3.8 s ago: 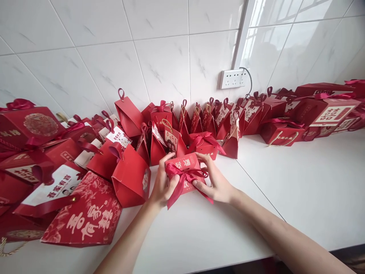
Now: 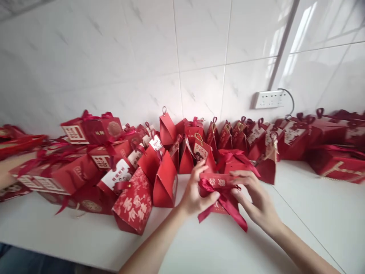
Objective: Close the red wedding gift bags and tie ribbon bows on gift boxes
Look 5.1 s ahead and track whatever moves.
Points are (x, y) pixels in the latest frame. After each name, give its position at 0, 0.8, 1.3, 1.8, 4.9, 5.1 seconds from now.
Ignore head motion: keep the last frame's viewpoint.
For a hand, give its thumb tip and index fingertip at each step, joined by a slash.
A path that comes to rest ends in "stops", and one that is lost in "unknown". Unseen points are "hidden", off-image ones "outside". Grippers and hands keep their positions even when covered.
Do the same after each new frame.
red gift box with ribbon bow: (218, 193) (219, 187) (219, 187) (221, 191) (208, 177) (210, 180)
left hand: (219, 193)/(208, 169) (202, 178)/(202, 188) (202, 178)/(202, 188) (201, 176)/(202, 186) (206, 187)/(201, 191) (201, 187)/(200, 195)
right hand: (233, 188)/(231, 187) (234, 178)/(237, 191) (236, 176)/(239, 190) (238, 175)/(236, 185) unknown

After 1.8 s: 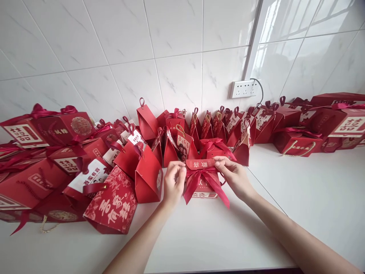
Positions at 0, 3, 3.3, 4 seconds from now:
red gift box with ribbon bow: (202, 178) (190, 167) (193, 169) (200, 178)
left hand: (182, 167)/(184, 176) (189, 177)/(184, 182) (182, 177)/(182, 186) (181, 173)/(181, 182)

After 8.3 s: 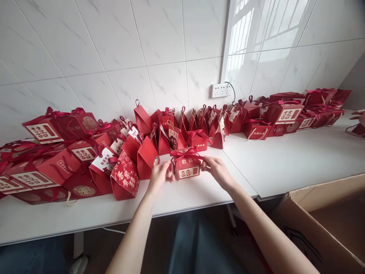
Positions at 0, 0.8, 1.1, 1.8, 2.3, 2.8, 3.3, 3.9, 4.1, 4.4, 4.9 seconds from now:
red gift box with ribbon bow: (187, 166) (192, 179) (193, 179) (192, 178) (189, 175) (191, 177) (190, 178) (189, 175) stops
left hand: (173, 160)/(168, 170) (125, 181)/(119, 189) (170, 182)/(166, 184) (181, 171)/(173, 181) (177, 171)/(170, 181) (176, 174)/(173, 188) (176, 175)/(171, 187) (175, 171)/(167, 183) (176, 172)/(168, 184) (174, 173)/(169, 184) (173, 175)/(167, 186)
right hand: (204, 154)/(206, 167) (263, 149)/(274, 162) (220, 155)/(221, 159) (195, 164)/(206, 172) (197, 173)/(208, 174) (200, 173)/(212, 179) (204, 180)/(211, 177) (202, 172)/(213, 178) (202, 175)/(211, 179) (203, 176)/(212, 180) (201, 171)/(212, 178)

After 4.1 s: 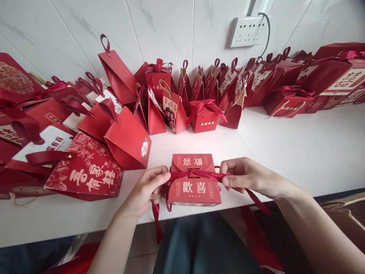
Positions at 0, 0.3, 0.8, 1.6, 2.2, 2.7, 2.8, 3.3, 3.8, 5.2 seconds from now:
red gift box with ribbon bow: (194, 180) (193, 181) (194, 187) (193, 196) (194, 195) (193, 195) (194, 195) (194, 195) (195, 196) (200, 192)
left hand: (173, 173)/(159, 186) (170, 175)/(162, 185) (168, 180)/(157, 197) (183, 162)/(181, 164) (178, 157)/(178, 164) (177, 161)/(177, 167) (175, 162)/(173, 167) (173, 173)/(168, 180) (190, 167)/(188, 174) (195, 170)/(192, 172)
right hand: (219, 183)/(230, 184) (219, 182)/(229, 182) (225, 186)/(238, 191) (190, 168)/(182, 176) (189, 167)/(187, 174) (183, 171)/(187, 173) (184, 171)/(187, 173) (184, 168)/(183, 171) (188, 173)/(185, 181) (197, 168)/(198, 173)

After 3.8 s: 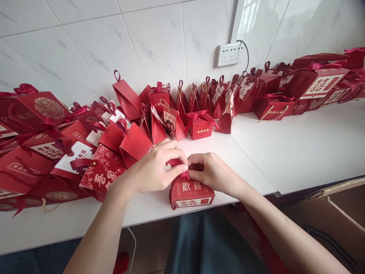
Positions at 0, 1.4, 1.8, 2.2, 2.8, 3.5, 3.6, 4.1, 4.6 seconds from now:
left hand: (186, 164)/(185, 171) (191, 168)/(190, 171) (188, 165)/(188, 178) (184, 165)/(184, 177) (177, 169)/(182, 170) (183, 184)/(178, 185) (182, 182)/(178, 188) (172, 177)/(174, 189) (177, 177)/(173, 192)
right hand: (186, 171)/(184, 177) (193, 167)/(194, 170) (193, 164)/(192, 165) (196, 173)/(192, 173) (207, 173)/(197, 171) (222, 159)/(226, 177) (210, 162)/(225, 184) (207, 168)/(220, 181) (207, 171)/(220, 183)

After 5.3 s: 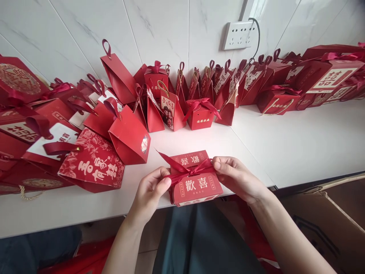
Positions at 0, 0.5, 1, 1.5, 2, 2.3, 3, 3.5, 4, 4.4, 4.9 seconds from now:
red gift box with ribbon bow: (194, 178) (194, 178) (194, 182) (195, 180) (196, 181) (195, 181) (195, 182) (195, 180) (195, 180) (194, 179) (178, 183)
left hand: (172, 175)/(165, 185) (164, 165)/(163, 180) (177, 174)/(185, 168) (178, 175)/(192, 171) (178, 175)/(195, 166) (178, 175)/(200, 165) (153, 173)/(157, 172) (171, 177)/(163, 195) (171, 178)/(162, 195) (176, 191)/(166, 178) (139, 170)/(136, 159)
right hand: (211, 163)/(223, 174) (202, 141)/(207, 153) (180, 156)/(184, 163) (209, 144)/(216, 157) (212, 156)/(217, 159) (195, 142)/(196, 143) (203, 169)/(223, 181) (209, 161)/(223, 177) (213, 161)/(229, 176) (228, 156)/(225, 172) (232, 177)/(219, 187)

